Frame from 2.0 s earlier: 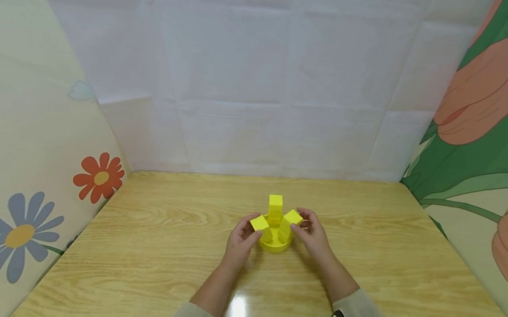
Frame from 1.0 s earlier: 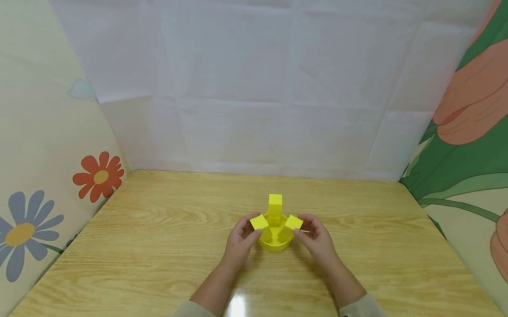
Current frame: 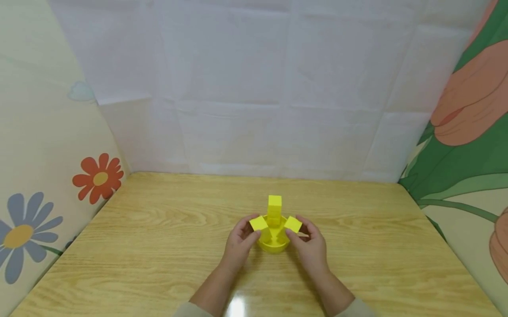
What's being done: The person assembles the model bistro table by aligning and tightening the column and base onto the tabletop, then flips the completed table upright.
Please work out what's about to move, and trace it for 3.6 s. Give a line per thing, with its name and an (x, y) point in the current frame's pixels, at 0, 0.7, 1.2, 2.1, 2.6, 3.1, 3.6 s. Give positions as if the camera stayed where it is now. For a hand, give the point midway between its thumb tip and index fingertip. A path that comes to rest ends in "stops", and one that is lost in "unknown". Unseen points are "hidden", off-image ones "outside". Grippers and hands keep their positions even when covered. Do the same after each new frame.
yellow round model table: (274, 236) (274, 236) (275, 235) (266, 225) (266, 219) (272, 219) (275, 218)
yellow square table leg: (290, 230) (290, 229) (292, 229) (292, 227) (285, 233) (268, 252) (264, 246)
left hand: (244, 222) (244, 222) (244, 220) (248, 225) (246, 219) (254, 216) (254, 213)
right hand: (275, 221) (270, 223) (273, 222) (277, 220) (294, 196) (266, 203) (268, 213)

